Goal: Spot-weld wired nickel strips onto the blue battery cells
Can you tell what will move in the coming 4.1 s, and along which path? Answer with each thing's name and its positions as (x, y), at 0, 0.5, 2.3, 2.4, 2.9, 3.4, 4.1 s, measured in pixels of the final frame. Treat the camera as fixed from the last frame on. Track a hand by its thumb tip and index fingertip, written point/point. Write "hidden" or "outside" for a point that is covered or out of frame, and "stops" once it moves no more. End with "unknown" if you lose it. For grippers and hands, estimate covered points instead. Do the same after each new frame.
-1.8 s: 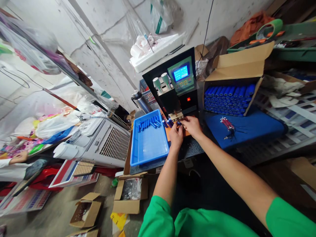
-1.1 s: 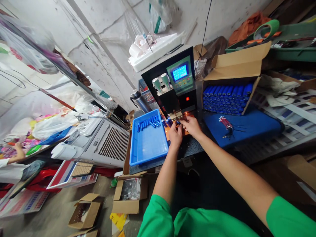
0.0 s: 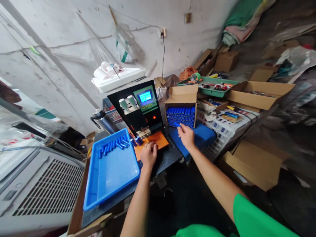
blue battery cell: (176, 125) (192, 108) hidden hidden hidden hidden hidden
wired nickel strip: hidden hidden hidden hidden (173, 147) (165, 154) (166, 156)
left hand: (155, 145)/(154, 143) (154, 145)/(154, 144) (156, 145)/(155, 144) (157, 145)/(156, 144) (169, 152)/(167, 150) (165, 156)/(166, 157) (144, 152)/(141, 151)
right hand: (178, 127)/(177, 124) (191, 114)/(190, 111) (189, 118)/(191, 121) (189, 117)/(191, 120) (172, 133)/(175, 137) (165, 145)/(166, 148) (164, 155)/(166, 156)

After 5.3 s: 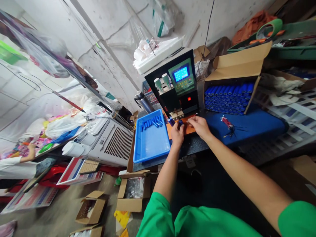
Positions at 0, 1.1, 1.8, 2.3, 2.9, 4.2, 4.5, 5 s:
blue battery cell: (180, 123) (179, 124) (179, 125) (180, 124) (181, 123) (186, 126) (180, 127) (180, 123)
left hand: (183, 124)/(183, 123) (183, 124)/(182, 121) (183, 124)/(183, 121) (183, 124)/(183, 123) (183, 129)/(182, 127) (186, 130)/(187, 123) (184, 127)/(184, 123) (184, 123)/(183, 125)
right hand: (187, 119)/(189, 121) (181, 118)/(182, 121) (182, 119)/(182, 121) (184, 124)/(188, 128) (186, 119)/(189, 123) stops

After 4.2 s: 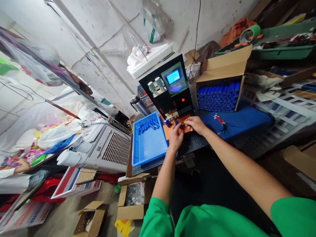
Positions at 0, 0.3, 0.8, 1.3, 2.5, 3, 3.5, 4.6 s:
blue battery cell: (182, 126) (177, 128) (176, 124) (176, 124) (176, 124) (176, 124) (182, 124) (224, 89)
left hand: (183, 131)/(182, 123) (180, 128)/(179, 123) (180, 124)/(179, 125) stops
right hand: (183, 122)/(185, 124) (183, 121)/(186, 123) (182, 121)/(185, 123) (180, 118)/(183, 121) (175, 120)/(179, 122) (175, 120)/(179, 123) (179, 125)/(180, 125) (220, 95)/(221, 87)

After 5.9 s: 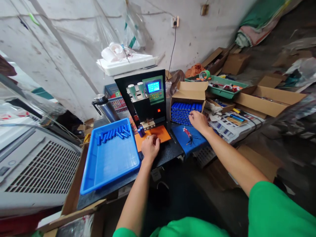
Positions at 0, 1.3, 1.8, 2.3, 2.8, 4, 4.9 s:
blue battery cell: hidden hidden hidden hidden hidden (141, 135) (152, 136)
wired nickel strip: hidden hidden hidden (188, 131) (171, 149) (171, 152) (158, 133)
left hand: (158, 139)/(156, 137) (158, 139)/(156, 137) (158, 139)/(156, 137) (159, 140)/(158, 138) (171, 152)/(170, 149) (144, 137)/(141, 136) (155, 138)/(155, 136)
right hand: (189, 116)/(189, 114) (187, 127)/(188, 131) (186, 124)/(190, 127) (186, 120)/(190, 124) (170, 136)/(173, 140) (170, 150)/(172, 152) (158, 131)/(160, 133)

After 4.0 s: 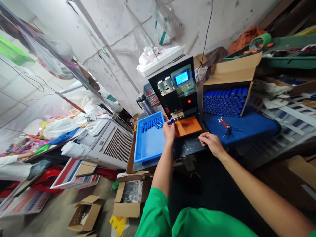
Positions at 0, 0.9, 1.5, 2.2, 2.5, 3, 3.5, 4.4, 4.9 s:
blue battery cell: (171, 122) (181, 123) stops
wired nickel strip: (198, 138) (186, 120) (182, 119) (182, 120) (182, 120) (183, 122) (185, 121) (185, 127) (185, 126)
left hand: (173, 123)/(171, 122) (184, 124)/(183, 123) (183, 124)/(183, 122) (184, 124)/(183, 123) (183, 124)/(182, 123) (183, 124)/(183, 123) (187, 131)/(186, 131) (185, 128)/(185, 131) (184, 127)/(183, 129)
right hand: (198, 136)/(200, 139) (186, 118)/(188, 120) (181, 118)/(182, 121) (182, 119)/(182, 121) (181, 118)/(182, 120) (184, 122)/(188, 125) (185, 120)/(189, 125) (184, 127)/(186, 128) (185, 126)/(188, 127)

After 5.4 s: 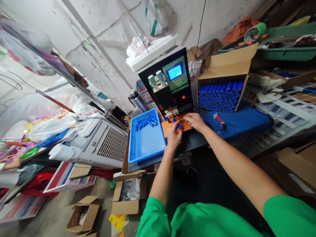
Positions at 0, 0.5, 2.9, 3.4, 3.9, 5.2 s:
blue battery cell: (178, 125) (175, 121) (176, 122) (176, 123) (184, 123) (219, 84)
left hand: (181, 128)/(180, 121) (179, 121)/(178, 123) stops

